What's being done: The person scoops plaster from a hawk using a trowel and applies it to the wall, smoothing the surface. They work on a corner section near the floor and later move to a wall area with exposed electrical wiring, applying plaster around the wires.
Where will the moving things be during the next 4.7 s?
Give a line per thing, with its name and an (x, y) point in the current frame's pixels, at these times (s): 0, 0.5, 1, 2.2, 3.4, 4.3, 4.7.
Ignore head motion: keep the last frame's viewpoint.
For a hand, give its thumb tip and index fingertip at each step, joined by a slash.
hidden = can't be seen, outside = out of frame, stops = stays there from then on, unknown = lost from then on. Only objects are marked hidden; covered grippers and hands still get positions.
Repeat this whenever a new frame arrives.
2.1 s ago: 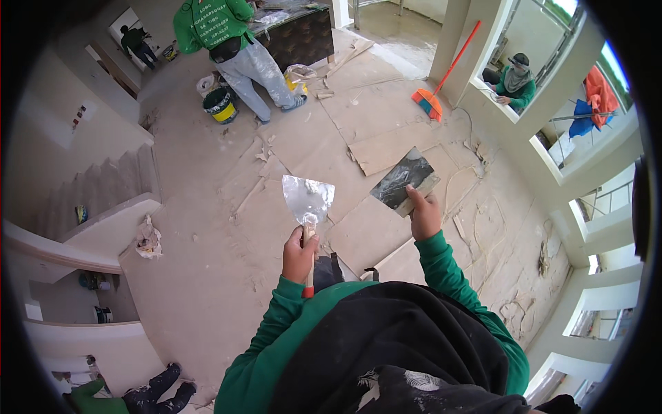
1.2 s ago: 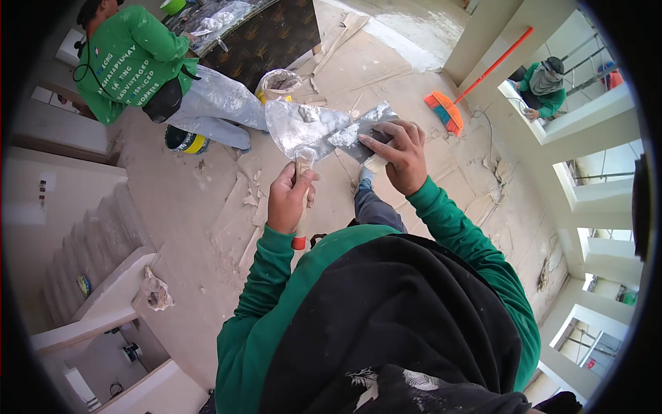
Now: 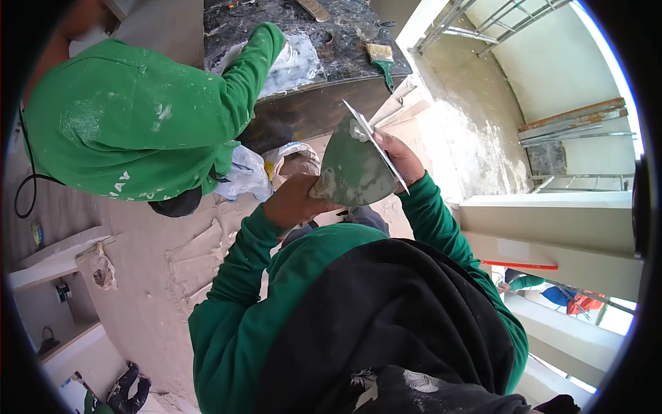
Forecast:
wide putty knife with red-tipped wooden handle: (346, 172) (348, 86) (367, 90) (359, 101) (342, 41) stops
rectangular metal plaster scraper: (375, 147) (396, 101) (373, 47) (427, 81) (415, 74) (434, 81) (401, 73)
left hand: (342, 207)/(334, 202) (352, 110)/(344, 108) (366, 111)/(349, 115) (368, 127)/(360, 133) (327, 190)/(322, 190) (314, 259)/(311, 259) (314, 273)/(308, 268)
right hand: (374, 132)/(362, 135) (388, 84)/(377, 81) (390, 54)/(378, 53) (434, 79)/(427, 78) (420, 66)/(422, 73) (434, 88)/(437, 88) (413, 79)/(403, 67)

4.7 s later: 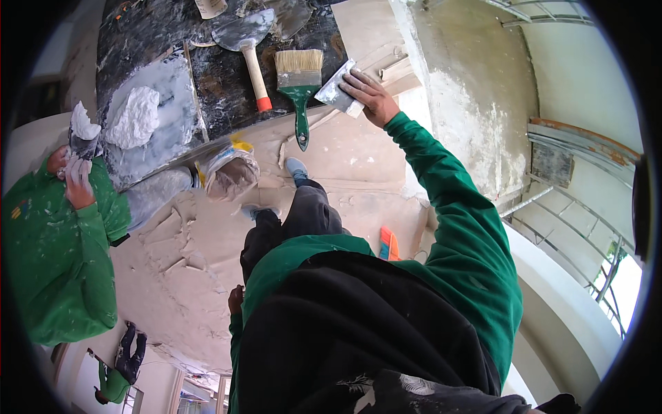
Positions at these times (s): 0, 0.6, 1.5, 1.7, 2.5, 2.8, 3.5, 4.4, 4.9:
rectangular metal plaster scraper: (340, 89) (364, 98) hidden hidden (204, 358) (202, 370) (198, 393) outside outside
left hand: (245, 290)/(240, 284) (257, 299)/(252, 294) (301, 336)/(300, 334) (305, 337)/(307, 335) (258, 402)/(261, 401) (248, 407)/(249, 405) outside outside outside
right hand: (363, 96)/(344, 81) (367, 121)/(363, 108) (245, 216)/(249, 207) (201, 247)/(204, 240) (203, 359)/(202, 356) (192, 346)/(191, 343) (197, 393)/(197, 391) outside outside

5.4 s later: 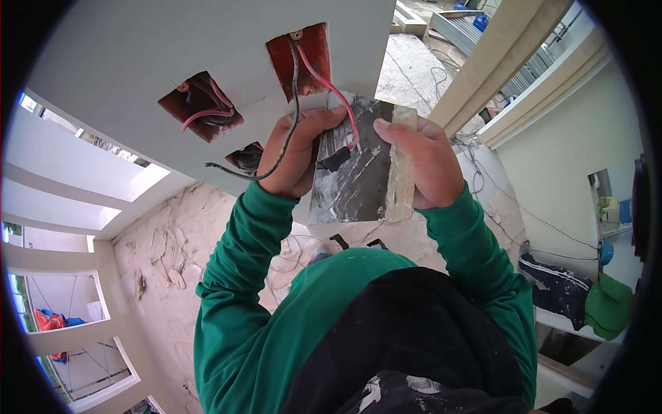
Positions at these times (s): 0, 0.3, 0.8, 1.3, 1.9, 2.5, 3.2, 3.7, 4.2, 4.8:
rectangular metal plaster scraper: (362, 160) (359, 161) (361, 157) (360, 152) (366, 151) (358, 147) (371, 156) (367, 155) (372, 158) (367, 157)
left hand: (335, 107)/(346, 117) (333, 107)/(345, 112) (326, 106)/(341, 109) (314, 108)/(333, 113) (324, 107)/(347, 107) (323, 104)/(338, 110) (331, 107)/(350, 113) (327, 119)/(339, 109) (328, 116)/(345, 112) (315, 115)/(340, 109)
right hand: (384, 123)/(367, 122) (382, 124)/(365, 126) (378, 132)/(366, 116) (373, 109)/(363, 115) (377, 112)/(370, 122) (376, 97)/(369, 102) (384, 136)/(377, 121) (382, 130)/(369, 120) (379, 133)/(373, 128) (371, 123)/(367, 123)

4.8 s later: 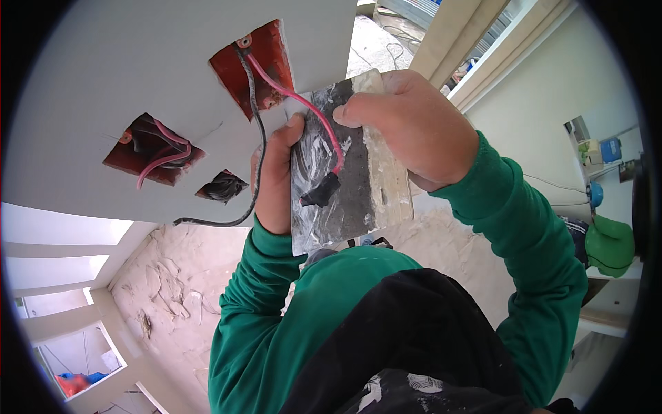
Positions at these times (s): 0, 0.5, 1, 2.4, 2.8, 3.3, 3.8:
rectangular metal plaster scraper: (349, 164) (353, 163) (352, 165) (424, 172) (422, 198) (421, 185) (417, 189)
left hand: (282, 126)/(307, 113) (294, 120)/(315, 113) (294, 118)/(318, 112) (334, 152)/(327, 138) (307, 122)/(263, 87) (287, 132)/(260, 104) (297, 138)/(277, 121)
right hand: (347, 126)/(341, 126) (361, 129)/(344, 120) (356, 130)/(358, 124) (437, 139)/(424, 134) (429, 172)/(415, 172) (430, 166)/(413, 166) (425, 172)/(410, 173)

